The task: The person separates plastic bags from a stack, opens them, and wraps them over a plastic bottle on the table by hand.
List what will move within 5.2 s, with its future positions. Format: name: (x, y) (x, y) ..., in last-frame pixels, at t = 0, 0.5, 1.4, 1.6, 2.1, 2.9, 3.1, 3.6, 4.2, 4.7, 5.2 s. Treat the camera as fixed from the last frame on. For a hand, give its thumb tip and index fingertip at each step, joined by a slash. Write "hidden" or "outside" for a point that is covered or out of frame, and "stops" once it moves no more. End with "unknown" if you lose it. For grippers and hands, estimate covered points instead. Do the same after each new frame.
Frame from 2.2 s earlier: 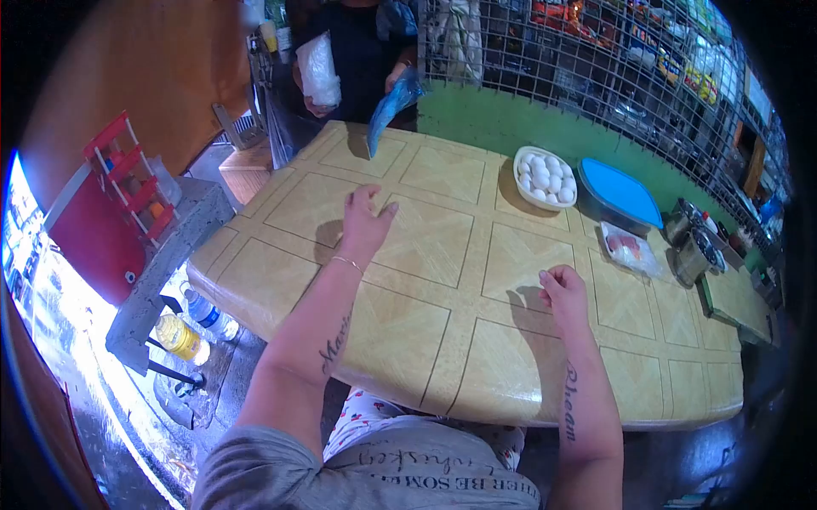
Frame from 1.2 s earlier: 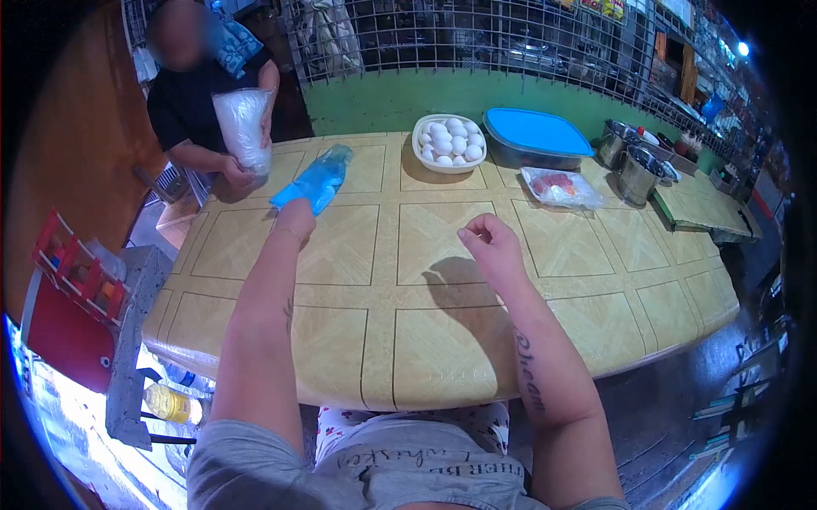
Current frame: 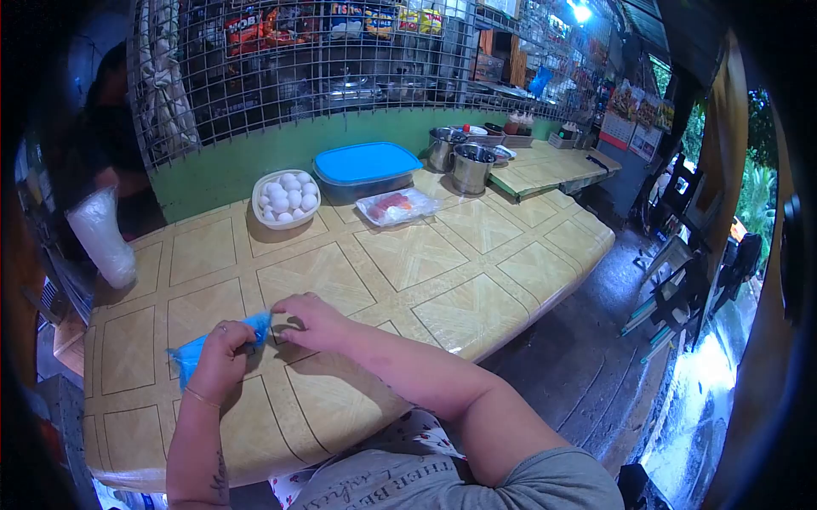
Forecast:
blue pack of plastic bags: (220, 347) (228, 356) (225, 364) stops
white plastic-wrapped stack: (102, 237) (102, 237) (102, 237) (102, 237) (102, 237) (102, 237) (110, 237) (122, 245) (269, 247) (275, 236) (257, 231)
clear plastic bag: hidden hidden hidden (284, 327) (345, 249) (277, 287) (279, 292) (277, 291) (367, 245) (377, 253) (301, 317)
left hand: (246, 351)/(249, 341) (260, 350)/(250, 345) (290, 374)/(274, 315) (277, 367)/(278, 338) (225, 350)/(223, 338) (107, 200)/(81, 181) (108, 203)/(86, 189) (128, 217)/(109, 215) (259, 187)/(232, 183) (254, 193)/(233, 155) (299, 323)/(288, 287)
right hand: (285, 336)/(278, 314) (288, 362)/(281, 353) (287, 337)/(283, 335) (292, 308)/(291, 306) (428, 216)/(427, 219) (324, 262)/(325, 259) (322, 266)/(322, 262) (321, 262)/(321, 262) (399, 218)/(403, 222) (384, 218)/(392, 214) (295, 314)/(298, 306)

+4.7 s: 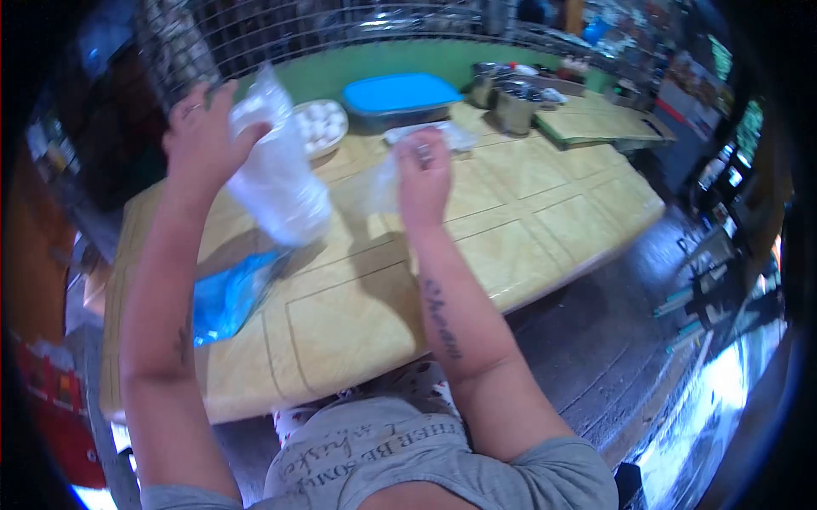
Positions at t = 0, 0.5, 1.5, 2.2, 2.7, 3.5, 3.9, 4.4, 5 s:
blue pack of plastic bags: (234, 293) (234, 293) (234, 293) (219, 301) (183, 316) stops
white plastic-wrapped stack: (276, 166) (258, 162) stops
clear plastic bottle with blue cap: hidden hidden hidden hidden (104, 186) (104, 186) (119, 245) (181, 250) (220, 239)
clear plastic bag: (388, 185) (281, 256) (230, 245) (263, 232) (298, 264) (307, 266) (319, 253) (332, 223) (329, 244)
left hand: (250, 122)/(226, 87) (287, 261)/(277, 220) (229, 247)/(227, 243) (259, 313)/(250, 276) (248, 246)/(225, 220) (133, 229)/(98, 246) (139, 225)/(107, 231) (235, 270)/(191, 205) (256, 253)/(194, 202)
right hand: (398, 145)/(408, 141) (280, 250)/(282, 243) (254, 203)/(262, 200) (297, 163)/(295, 170) (297, 237)/(302, 229) (282, 248)/(286, 242) (314, 196)/(320, 198) (353, 154)/(353, 157) (315, 205)/(312, 195)

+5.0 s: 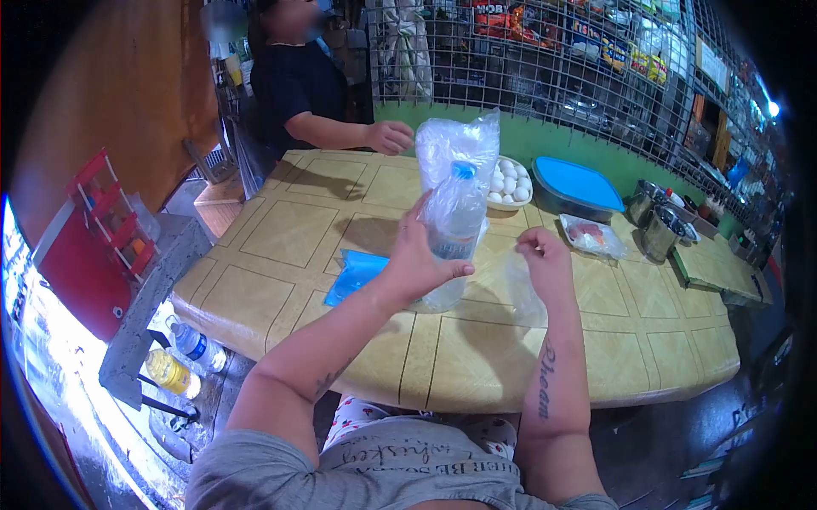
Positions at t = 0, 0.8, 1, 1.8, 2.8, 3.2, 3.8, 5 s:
blue pack of plastic bags: (360, 278) (360, 278) (360, 278) (360, 278) (375, 250) (378, 247) (404, 267) (398, 266)
clear plastic bottle with blue cap: (451, 237) (452, 231) (452, 231) (452, 231) (479, 219) stops
clear plastic bag: (523, 287) (451, 247) (479, 223) (460, 214) (486, 211) (489, 200) stops
left hand: (468, 264)/(434, 194) (376, 185)/(405, 187) (389, 145)/(420, 137) (394, 256)/(394, 236) (363, 243)/(370, 220) (403, 254)/(398, 255) (410, 257)/(413, 238) (403, 305)/(413, 241)
right hand: (519, 251)/(520, 243) (532, 203)/(516, 169) (531, 171)/(517, 146) (475, 270)/(475, 232) (495, 243)/(507, 221) (429, 297)/(428, 285) (429, 297)/(430, 294) (416, 309)/(413, 303)

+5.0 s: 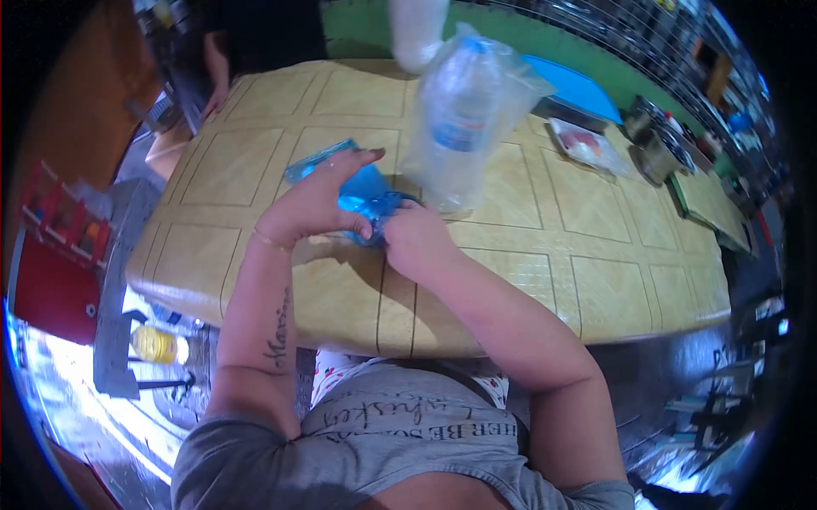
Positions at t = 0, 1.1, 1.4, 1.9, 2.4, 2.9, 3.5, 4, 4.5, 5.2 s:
clear plastic bag: hidden (399, 215) (481, 198) (476, 193) (425, 167) (430, 161) (435, 229) (468, 182) (486, 247) (466, 108)
left hand: (369, 241)/(374, 155) (360, 209)/(358, 173) (354, 185)/(360, 127) (455, 161)/(449, 156) (346, 98)/(343, 113) (335, 122)/(340, 121) (438, 196)/(430, 186) (458, 199)/(450, 168) (381, 133)/(443, 156) (403, 68)/(413, 57)
right hand: (387, 240)/(382, 232) (417, 219)/(408, 215) (552, 129)/(515, 121) (546, 154)/(517, 143) (509, 196)/(504, 195) (528, 157)/(521, 164) (483, 181)/(481, 162) (539, 176)/(519, 124) (614, 159)/(591, 164) (548, 100)/(537, 73)

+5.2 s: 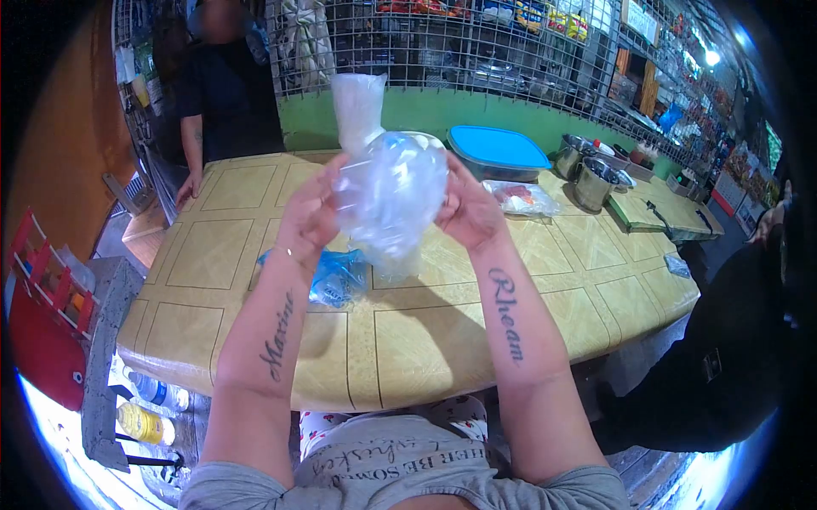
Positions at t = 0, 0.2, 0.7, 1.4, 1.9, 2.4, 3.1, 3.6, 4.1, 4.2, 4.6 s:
blue pack of plastic bags: (324, 275) (324, 275) (324, 275) (324, 275) (324, 275) (324, 275) (324, 275) (324, 275) (296, 257) (297, 257) (294, 263)
left hand: (341, 170)/(348, 158) (356, 233)/(362, 227) (365, 256)/(361, 237) (233, 441)/(234, 406) outside outside (185, 467)/(157, 457) (306, 256)/(296, 242) (322, 264)/(316, 262) stops
right hand: (450, 174)/(443, 152) (433, 225)/(424, 207) (435, 259)/(427, 252) (530, 188)/(529, 180) (667, 457)/(653, 485) outside outside outside (349, 287)/(337, 278) (347, 287)/(340, 276) (343, 300)/(337, 286)

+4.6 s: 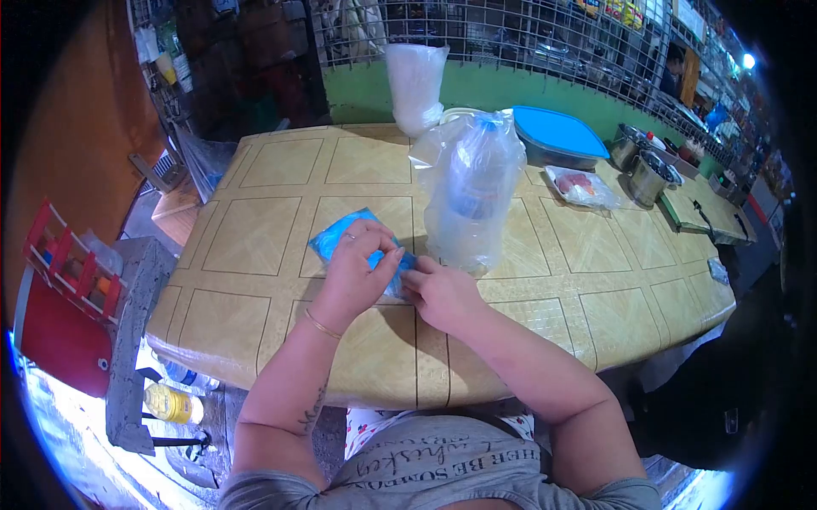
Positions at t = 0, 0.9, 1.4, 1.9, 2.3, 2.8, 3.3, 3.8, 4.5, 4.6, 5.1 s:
blue pack of plastic bags: (363, 252) (369, 253) (378, 253) (381, 256) (383, 251) (382, 249) (382, 250) (382, 250) (384, 250) (381, 250) (367, 249)
clear plastic bag: hidden hidden hidden hidden hidden hidden hidden hidden (428, 274) (436, 281) (527, 246)
left hand: (396, 256)/(389, 254) (395, 262)/(386, 256) (399, 268)/(393, 261) (398, 268)/(390, 261) (423, 302)/(422, 260) (399, 287)/(406, 269) (407, 287)/(410, 270) (401, 285)/(406, 269) (400, 281)/(404, 272) (400, 288)/(403, 276) (397, 283)/(393, 270)
right hand: (414, 293)/(407, 277) (414, 308)/(403, 290) (422, 289)/(418, 285) (428, 299)/(421, 291) (418, 282)/(421, 274) (419, 290)/(419, 278) (421, 288)/(422, 278) (424, 308)/(429, 295) (443, 290)/(450, 282) (451, 285)/(459, 279) (620, 185)/(604, 189)

